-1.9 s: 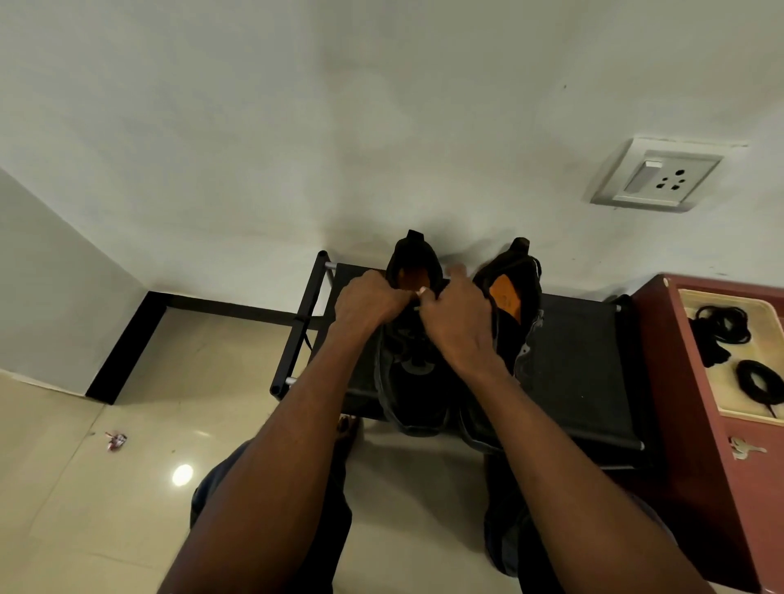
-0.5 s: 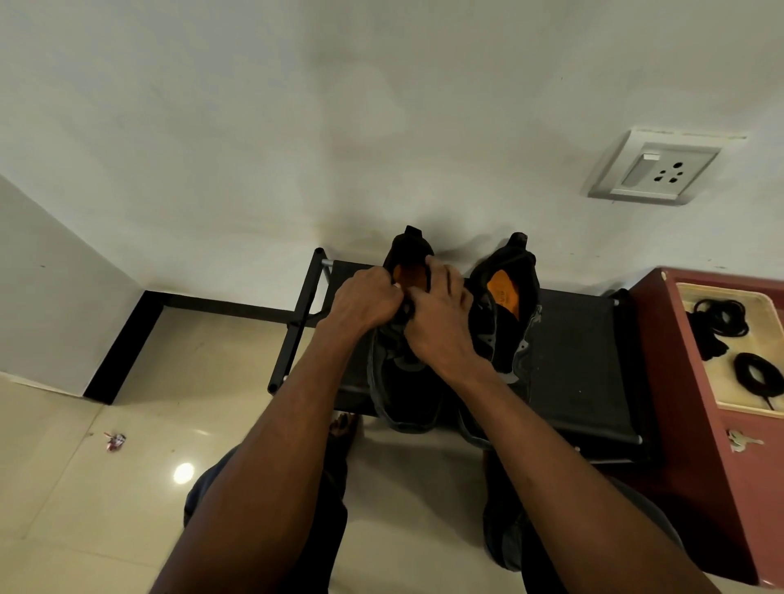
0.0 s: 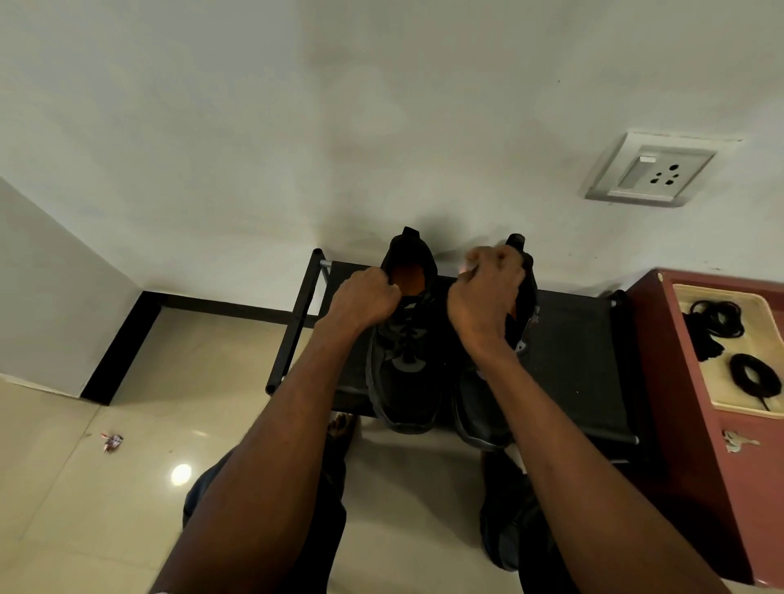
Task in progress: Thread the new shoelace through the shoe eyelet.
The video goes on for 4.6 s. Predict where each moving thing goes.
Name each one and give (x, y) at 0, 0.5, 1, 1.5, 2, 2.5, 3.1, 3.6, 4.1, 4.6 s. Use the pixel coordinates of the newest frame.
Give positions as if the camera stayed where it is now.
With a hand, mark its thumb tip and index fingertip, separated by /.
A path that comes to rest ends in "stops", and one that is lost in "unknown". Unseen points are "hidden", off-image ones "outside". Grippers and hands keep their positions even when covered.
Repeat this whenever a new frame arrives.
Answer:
black shoelace: (426, 306) (435, 286) (406, 320) (410, 320) (416, 313) (405, 311) (404, 299) (419, 310) (421, 311) (394, 287)
left hand: (389, 290)/(380, 300) (391, 290)/(382, 301) (393, 289)/(385, 301) (404, 286)/(385, 294) (407, 297)/(411, 287) (358, 273)/(363, 264) (367, 260)/(379, 267) (410, 290)/(414, 291) (412, 304)/(422, 291) (349, 243)/(315, 206)
right hand: (468, 274)/(464, 257) (499, 248)/(489, 249) (417, 309)/(408, 299) (417, 286)/(439, 272) (443, 296)/(430, 297) (437, 293)/(428, 297) (427, 290)/(424, 293) stops

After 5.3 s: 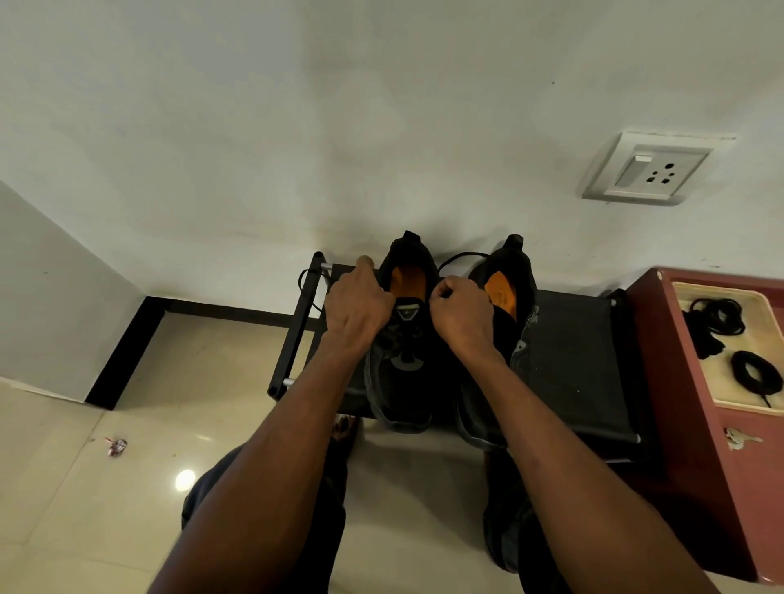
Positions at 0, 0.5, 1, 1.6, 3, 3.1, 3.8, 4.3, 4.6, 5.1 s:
black shoelace: (404, 331) (417, 326) (406, 328) (394, 320) (388, 297) (391, 313) (391, 320) (401, 336) (401, 336) (405, 329)
left hand: (381, 288)/(371, 268) (417, 321)/(414, 318) (380, 297)/(382, 274) (366, 288)/(373, 279) (336, 229)/(345, 230) (322, 230)/(326, 223) (349, 256)/(318, 211) (373, 299)/(368, 308) (389, 290)/(376, 310) (383, 296)/(375, 310)

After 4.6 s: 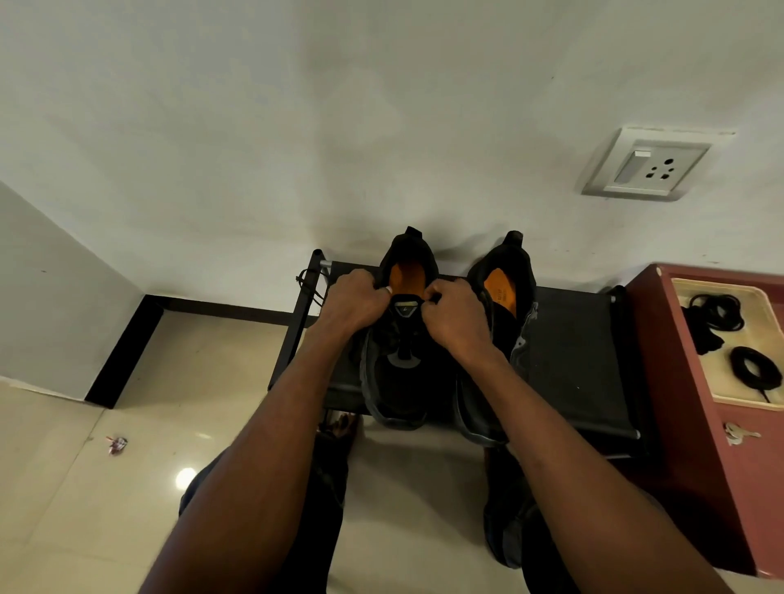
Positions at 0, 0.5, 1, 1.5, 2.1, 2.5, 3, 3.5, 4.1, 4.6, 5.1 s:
black shoelace: (399, 333) (404, 327) (399, 324) (395, 326) (400, 324) (427, 298) (407, 330) (411, 338) (395, 331) (415, 325) (422, 322)
left hand: (388, 288)/(375, 307) (381, 293)/(374, 307) (384, 293)/(377, 305) (385, 294)/(378, 304) (382, 294)/(376, 302) (376, 299)/(383, 315) (400, 289)/(378, 304) (367, 300)/(368, 307) (393, 289)/(384, 304) (379, 298)/(372, 308) (379, 295)/(374, 306)
right hand: (429, 301)/(424, 299) (429, 300)/(419, 300) (411, 306)/(409, 298) (404, 324)/(401, 309) (417, 299)/(404, 272) (485, 259)/(475, 251) (423, 280)/(441, 259) (454, 307)/(462, 267) (406, 332)/(393, 315) (441, 287)/(435, 272) (457, 281)/(447, 274)

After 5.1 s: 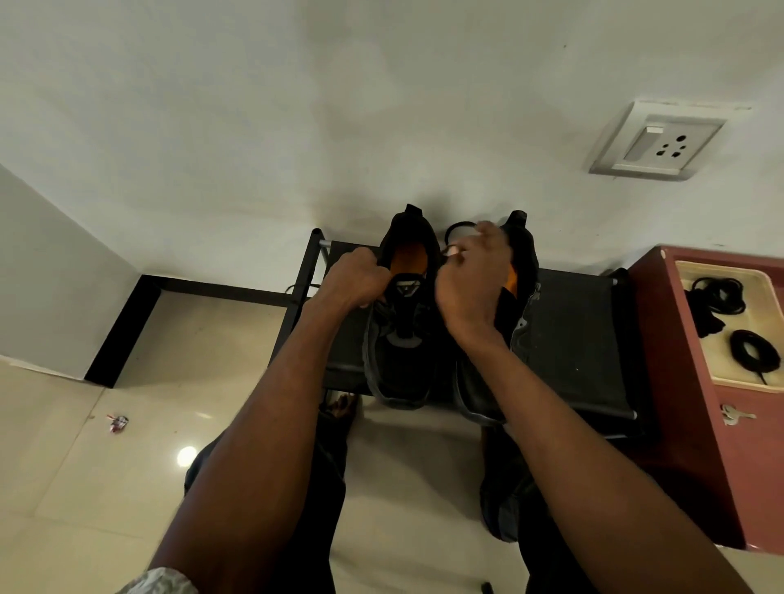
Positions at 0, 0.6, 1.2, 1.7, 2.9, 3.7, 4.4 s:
black shoelace: (424, 304) (413, 308) (402, 311) (422, 315) (403, 307) (414, 308) (420, 311)
left hand: (381, 276)/(375, 287) (381, 277)/(381, 294) (383, 280)/(382, 295) (391, 278)/(385, 297) (391, 270)/(391, 262) (428, 295)/(431, 292) (428, 305)/(430, 295)
right hand: (460, 262)/(450, 255) (433, 280)/(427, 272) (409, 312)/(402, 296) (445, 259)/(466, 234) (454, 286)/(442, 291) (446, 284)/(439, 295) (447, 285)/(440, 300)

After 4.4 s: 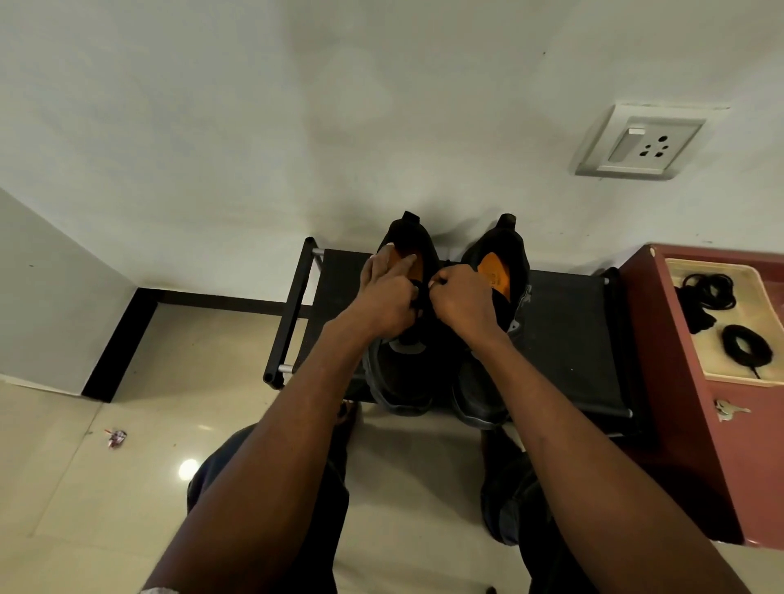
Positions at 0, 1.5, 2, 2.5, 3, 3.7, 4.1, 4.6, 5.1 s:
black shoelace: (414, 316) (407, 313) (393, 317) (403, 323) (397, 318) (405, 325) (389, 308) (372, 313) (317, 283)
left hand: (422, 309)/(424, 299) (420, 298)/(417, 277) (403, 294)/(403, 296) (415, 304)/(425, 289) (408, 284)/(404, 290) (416, 321)/(418, 304) (397, 265)/(397, 272) (321, 240)/(296, 201) (361, 287)/(359, 296)
right hand: (440, 289)/(434, 304) (436, 294)/(429, 285) (443, 301)/(436, 294) (437, 298)/(434, 304) (439, 298)/(433, 301) (436, 298)/(432, 305) (438, 298)/(433, 303) (439, 296)/(433, 298) (441, 304)/(430, 285)

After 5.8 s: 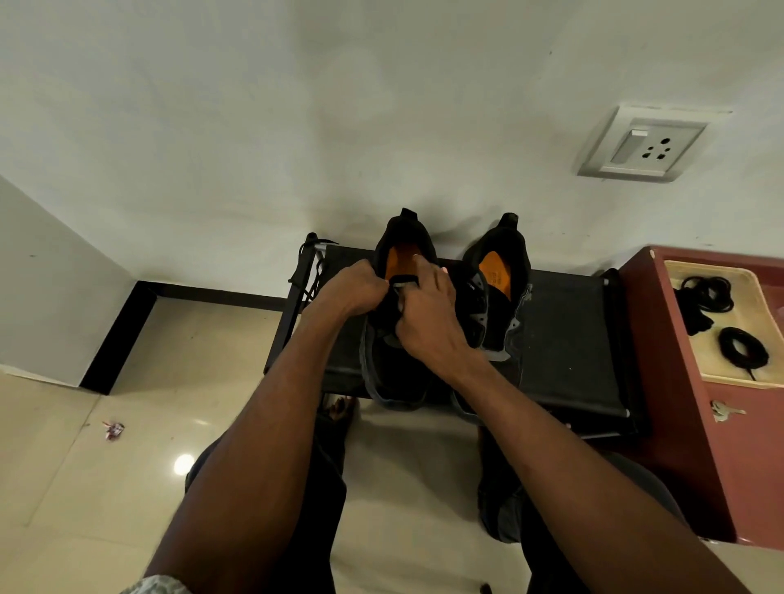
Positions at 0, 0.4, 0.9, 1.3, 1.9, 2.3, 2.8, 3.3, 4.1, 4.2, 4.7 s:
black shoelace: (392, 321) (395, 318) (437, 286) (393, 316) (433, 291) (397, 308) (461, 270) (478, 273) (478, 273) (478, 273) (470, 276)
left hand: (386, 283)/(378, 283) (383, 284)/(384, 294) (370, 283)/(373, 294) (374, 279)/(372, 289) (369, 282)/(368, 289) (369, 280)/(368, 287) (367, 283)/(370, 297) (371, 294)/(367, 303) stops
right hand: (404, 313)/(405, 285) (412, 296)/(412, 271) (465, 264)/(457, 269) (390, 323)/(389, 301) (462, 254)/(461, 235) (394, 306)/(388, 294) (475, 254)/(513, 219) (434, 301)/(460, 257) (422, 308)/(419, 294) (428, 307)/(425, 292) (395, 315)/(392, 306)

